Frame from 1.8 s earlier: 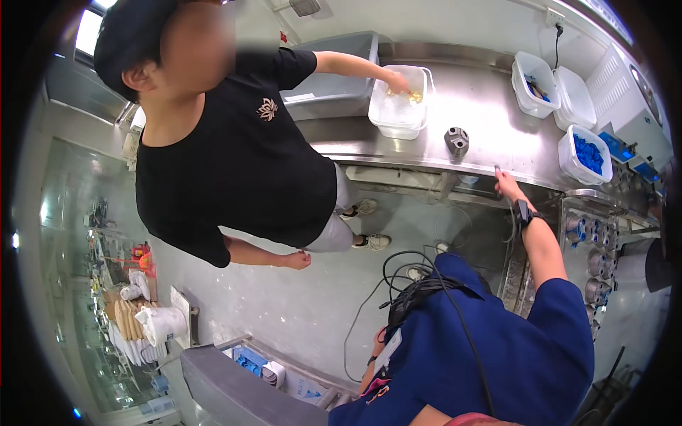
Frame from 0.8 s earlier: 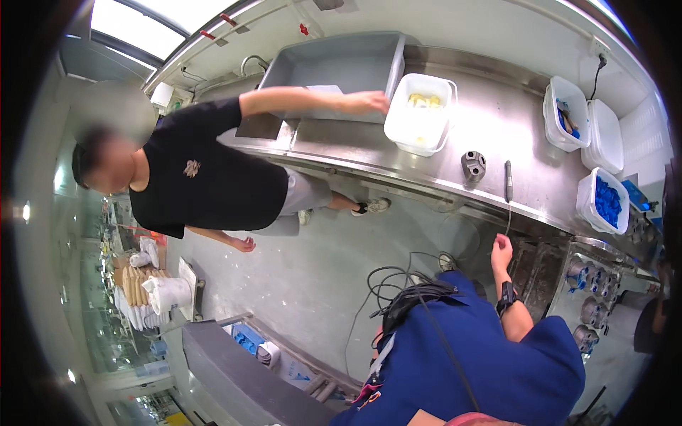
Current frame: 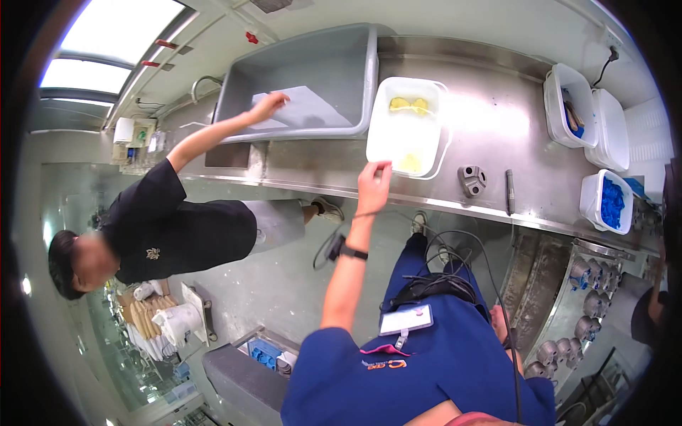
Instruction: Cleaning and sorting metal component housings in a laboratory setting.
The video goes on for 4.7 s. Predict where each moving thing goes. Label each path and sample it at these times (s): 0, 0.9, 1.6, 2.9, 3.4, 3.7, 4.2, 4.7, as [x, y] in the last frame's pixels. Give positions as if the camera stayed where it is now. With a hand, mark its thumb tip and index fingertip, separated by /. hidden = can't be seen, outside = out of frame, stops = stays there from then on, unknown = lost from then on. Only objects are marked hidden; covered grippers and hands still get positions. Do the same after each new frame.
gray air blow nozzle with hose: [510, 192] [510, 192] [510, 184] [519, 390] [504, 392] [519, 381] [492, 367] [486, 364]
yellow dental cast: [409, 163] [407, 131] hidden [503, 270] [477, 291] [491, 286] [466, 292] [452, 291]
left hand: [403, 168]/[401, 159] [405, 127]/[408, 127] [293, 45]/[315, 46] [518, 276]/[517, 259] [484, 288]/[486, 281] [495, 274]/[506, 275] [477, 278]/[482, 273] [459, 276]/[465, 275]
right hand: [500, 312]/[498, 311] [527, 259]/[528, 254] [510, 193]/[518, 189] [521, 364]/[525, 367] [497, 371]/[505, 366] [511, 361]/[518, 355] [486, 353]/[494, 344] [475, 351]/[485, 343]

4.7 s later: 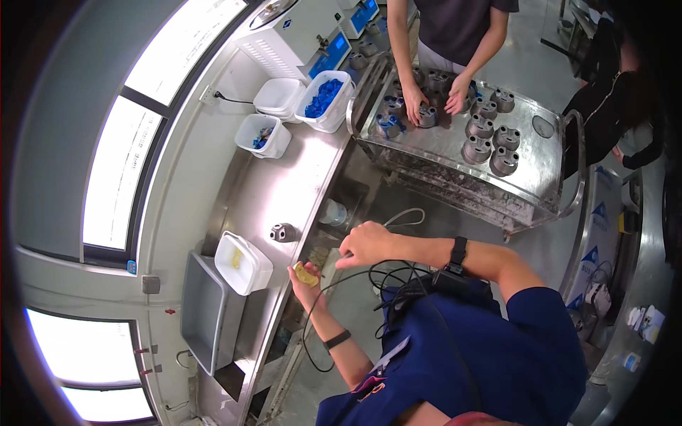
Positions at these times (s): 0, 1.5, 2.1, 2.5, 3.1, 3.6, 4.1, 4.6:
gray air blow nozzle with hose: [347, 256] [347, 258] [344, 252] [348, 260] [358, 234] [361, 243] [355, 250] [351, 253]
yellow dental cast: [306, 276] [312, 286] [312, 284] [296, 276] [303, 261] [308, 261] [302, 263] [309, 263]
left hand: [288, 268]/[298, 263] [301, 278]/[301, 276] [299, 279]/[304, 270] [306, 274]/[289, 265] [321, 264]/[286, 243] [327, 264]/[293, 242] [287, 263]/[293, 248] [294, 259]/[300, 247]
right hand: [340, 266]/[352, 253] [339, 265]/[349, 252] [336, 265]/[348, 252] [340, 273]/[350, 261] [346, 251]/[360, 239] [348, 250]/[363, 240] [341, 261]/[355, 250] [342, 260]/[355, 250]

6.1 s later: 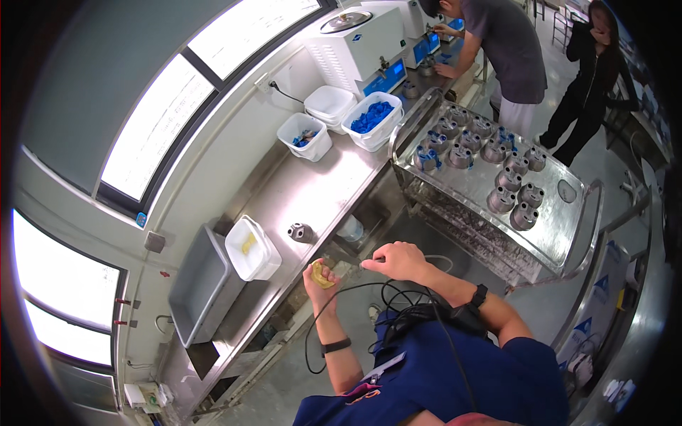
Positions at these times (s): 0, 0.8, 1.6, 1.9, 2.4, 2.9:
gray air blow nozzle with hose: [377, 261] [376, 268] [380, 252] [381, 259] [375, 259] [339, 243]
yellow dental cast: [321, 275] [327, 276] [330, 262] [329, 266] [328, 268] [334, 241]
left hand: [310, 266]/[321, 261] [317, 265]/[322, 258] [317, 249]/[329, 241] [317, 252]/[325, 247] [313, 257]/[325, 253] [317, 233]/[332, 218]
right hand: [365, 271]/[377, 267] [366, 272]/[379, 267] [369, 257]/[383, 255] [373, 262]/[386, 258] [364, 266]/[378, 262] [329, 264]/[335, 229]

